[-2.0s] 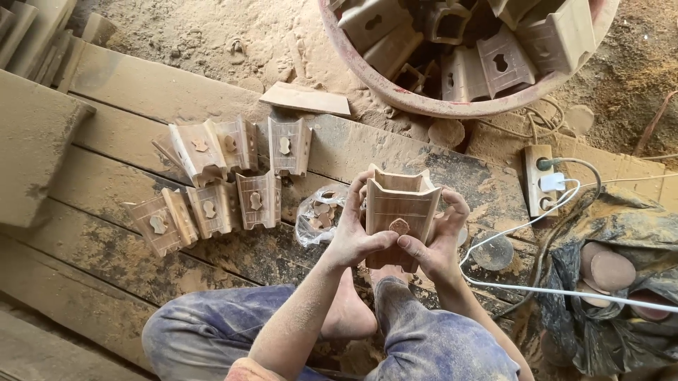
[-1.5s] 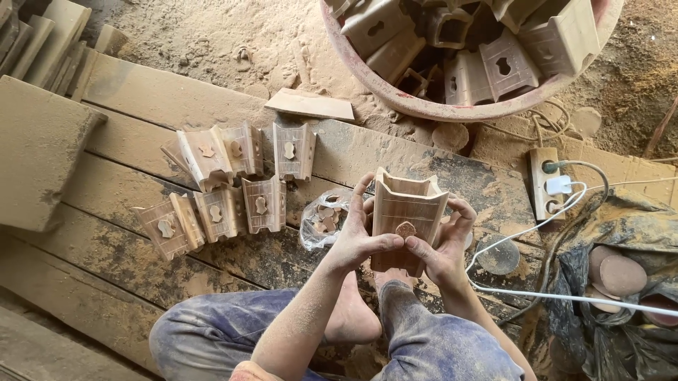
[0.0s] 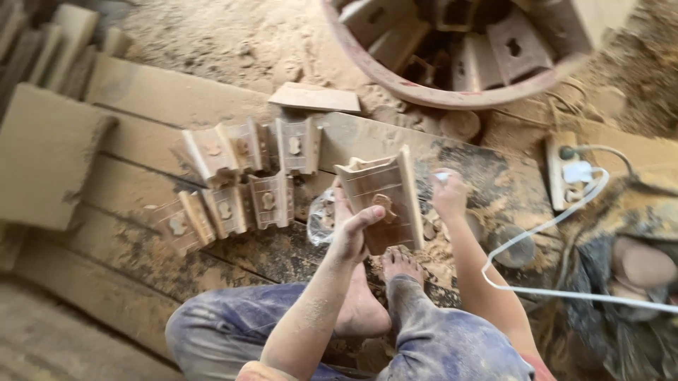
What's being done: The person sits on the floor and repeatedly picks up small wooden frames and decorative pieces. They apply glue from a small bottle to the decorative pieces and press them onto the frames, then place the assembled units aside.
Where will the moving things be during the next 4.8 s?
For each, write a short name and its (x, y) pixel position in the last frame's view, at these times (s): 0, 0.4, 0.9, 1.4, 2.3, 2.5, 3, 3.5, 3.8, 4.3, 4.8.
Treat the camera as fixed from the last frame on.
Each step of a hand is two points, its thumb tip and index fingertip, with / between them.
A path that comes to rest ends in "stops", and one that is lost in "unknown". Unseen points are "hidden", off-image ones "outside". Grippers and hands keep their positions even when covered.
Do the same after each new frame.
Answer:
hollow wooden frame: (382, 201) (386, 204) (387, 200) (388, 202) (398, 192) stops
small carved wooden ornament: (382, 207) (387, 208) (388, 204) (389, 208) (400, 200) stops
small white glue bottle: (442, 178) (495, 165) (482, 190) (498, 198) (481, 197) (463, 202) (450, 204) stops
left hand: (383, 208)/(351, 168) (388, 212)/(355, 169) (384, 210)/(358, 173) (388, 211)/(357, 174) (403, 204)/(368, 166) (405, 202)/(369, 165) (398, 206)/(369, 178) (402, 202)/(372, 172) (402, 203)/(373, 173) stops
right hand: (428, 180)/(432, 175) (478, 163)/(506, 129) (479, 203)/(504, 189) (488, 213)/(522, 189) (513, 196)/(497, 182) (483, 197)/(474, 188) (459, 194)/(459, 192) (451, 196)/(456, 193) stops

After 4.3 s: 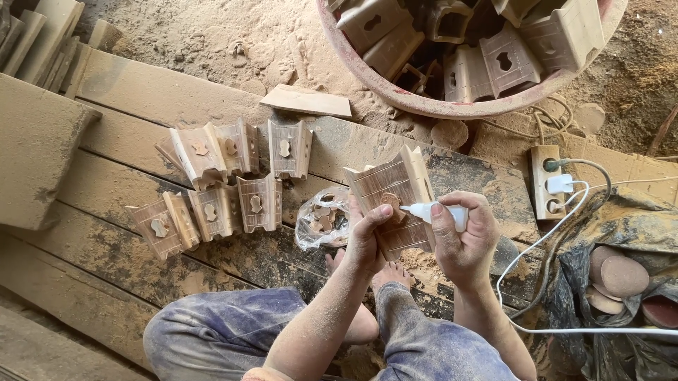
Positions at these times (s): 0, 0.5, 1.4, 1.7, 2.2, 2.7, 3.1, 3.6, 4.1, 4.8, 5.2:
hollow wooden frame: (392, 201) (392, 201) (390, 199) (390, 199) (391, 200) (391, 200) (388, 207) (375, 218) (365, 208) (245, 205) (230, 209)
small carved wooden ornament: (391, 206) (391, 206) (388, 204) (387, 203) (379, 204) (377, 205) (374, 212) (369, 219) (364, 209) (246, 204) (225, 213)
small white glue bottle: (438, 215) (437, 215) (435, 211) (432, 211) (462, 201) (482, 194) (498, 188) (493, 180) (480, 174) (420, 190) (413, 191)
left hand: (391, 208)/(364, 178) (389, 208)/(367, 181) (386, 205)/(370, 183) (386, 205)/(370, 185) (377, 207)/(368, 194) (375, 210)/(373, 200) (370, 215)/(376, 213) (369, 219)/(353, 186) (332, 192)/(341, 179) (228, 188)/(222, 185) (206, 199)/(210, 199)
right hand: (438, 204)/(444, 204) (437, 204)/(445, 206) (440, 203)/(453, 199) (435, 203)/(449, 199) (484, 200)/(490, 189) (500, 196)/(502, 180) (500, 198)/(515, 182) (490, 183)/(504, 168) (474, 169)/(485, 166) (412, 194)/(419, 188) (410, 194)/(416, 185)

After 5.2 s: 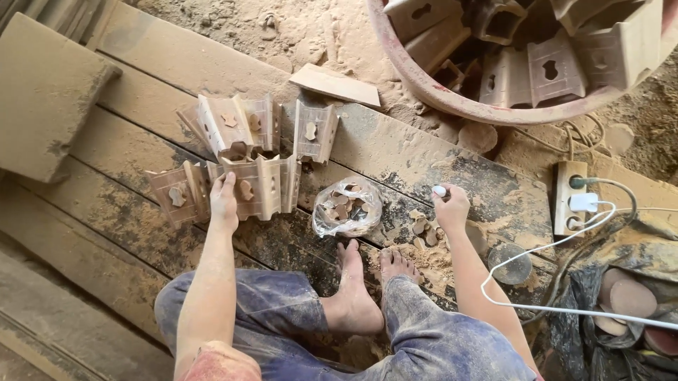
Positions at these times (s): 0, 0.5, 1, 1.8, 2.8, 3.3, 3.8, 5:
hollow wooden frame: (554, 70) (554, 70) (554, 70) (558, 61) outside (360, 210) (396, 205) (398, 198)
left hand: (230, 173)/(232, 173) (233, 172)/(231, 172) (236, 183)/(221, 179) (281, 199)/(271, 192) (295, 229)/(286, 212) (373, 257)/(342, 176) (394, 240)/(361, 162) (392, 206)/(375, 167)
right hand: (434, 193)/(442, 185) (473, 198)/(482, 179) (554, 93)/(613, 68) (543, 87)/(587, 71) outside (382, 206)/(384, 184) (446, 143)/(454, 131) (414, 215)/(412, 216)

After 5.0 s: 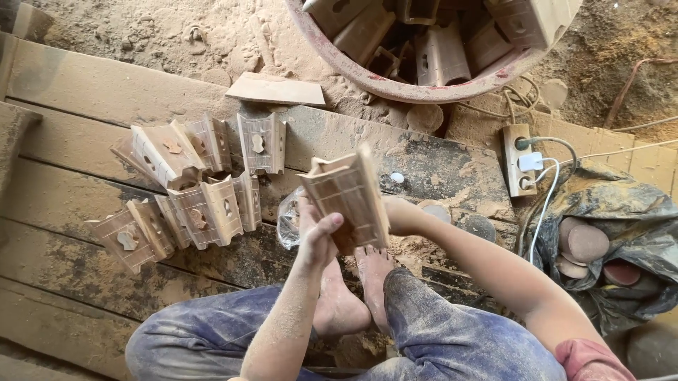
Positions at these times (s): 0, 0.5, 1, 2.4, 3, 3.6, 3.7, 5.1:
hollow wooden frame: (347, 201) (349, 190) (347, 160) (370, 189) (365, 169) (373, 185) stops
small carved wooden ornament: hidden (409, 178) (386, 172) (380, 195) (398, 194) (383, 191) (382, 191) (379, 198)
left hand: (339, 213)/(319, 175) (345, 210)/(342, 193) (348, 192)/(334, 167) (376, 200)/(365, 183) (393, 211)/(366, 181) (388, 202)/(371, 182) (383, 201)/(369, 177) (382, 203)/(371, 183)
right hand: (375, 209)/(374, 210) (414, 182)/(414, 169) (392, 177)/(404, 160) (376, 214)/(380, 175) (388, 198)/(399, 186) (384, 205)/(393, 173) (384, 203)/(388, 174) (382, 217)/(390, 180)

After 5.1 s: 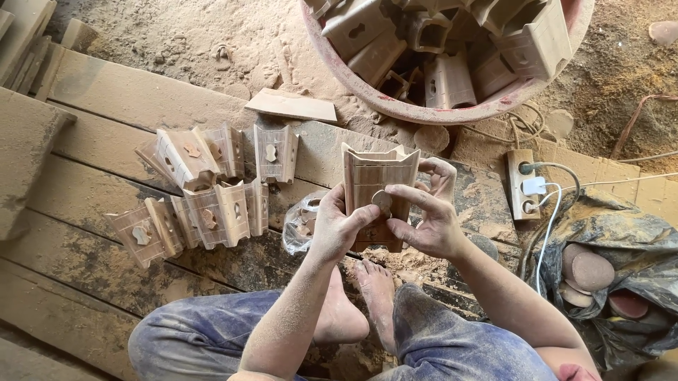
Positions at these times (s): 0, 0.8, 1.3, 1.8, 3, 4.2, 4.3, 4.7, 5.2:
small white glue bottle: hidden hidden hidden (414, 192) hidden (454, 174) (454, 173) (448, 171) (445, 173)
small carved wooden ornament: (381, 203) (379, 204) (379, 202) (378, 203) (390, 209) (382, 197) (382, 196) (379, 190) (380, 187)
left hand: (384, 208)/(375, 189) (380, 209)/(371, 192) (386, 207)/(375, 188) (386, 209)/(375, 193) (398, 216)/(387, 196) (391, 204)/(377, 187) (392, 203)/(378, 186) (390, 196)/(378, 181) (385, 193)/(377, 181)
right hand: (384, 222)/(392, 187) (381, 221)/(390, 191) (403, 212)/(417, 168) (411, 218)/(433, 200) (403, 195)/(404, 189) (463, 186)/(461, 167) (465, 183)/(461, 163) (454, 181)/(456, 161) (459, 175)/(470, 164)

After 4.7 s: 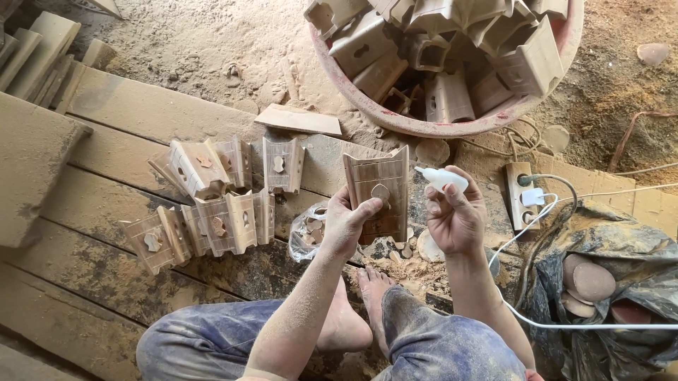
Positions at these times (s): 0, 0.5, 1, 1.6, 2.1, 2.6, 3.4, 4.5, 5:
small white glue bottle: (444, 180) (441, 181) (440, 185) (431, 192) (426, 192) (427, 191) (423, 199) (429, 205) (460, 180)
hollow wooden frame: (377, 195) (377, 193) (378, 196) (375, 196) (370, 194) (372, 195) (373, 195) (377, 201) (385, 214)
small carved wooden ornament: (379, 197) (380, 194) (379, 197) (377, 198) (372, 196) (377, 198) (377, 197) (382, 206) (384, 216)
left hand: (390, 202)/(378, 189) (385, 200)/(377, 189) (381, 202)/(375, 193) (374, 202)/(371, 194) (369, 197)/(366, 190) (378, 199)/(371, 189) (380, 199)/(373, 188) (390, 208)/(378, 198) (392, 221)/(383, 210)
right hand: (450, 189)/(452, 170) (454, 183)/(465, 173) (450, 186)/(459, 173) (439, 191)/(456, 178) (432, 191)/(448, 178) (437, 190)/(451, 181) (427, 198)/(451, 188) (431, 202)/(461, 190) (460, 189)/(477, 178)

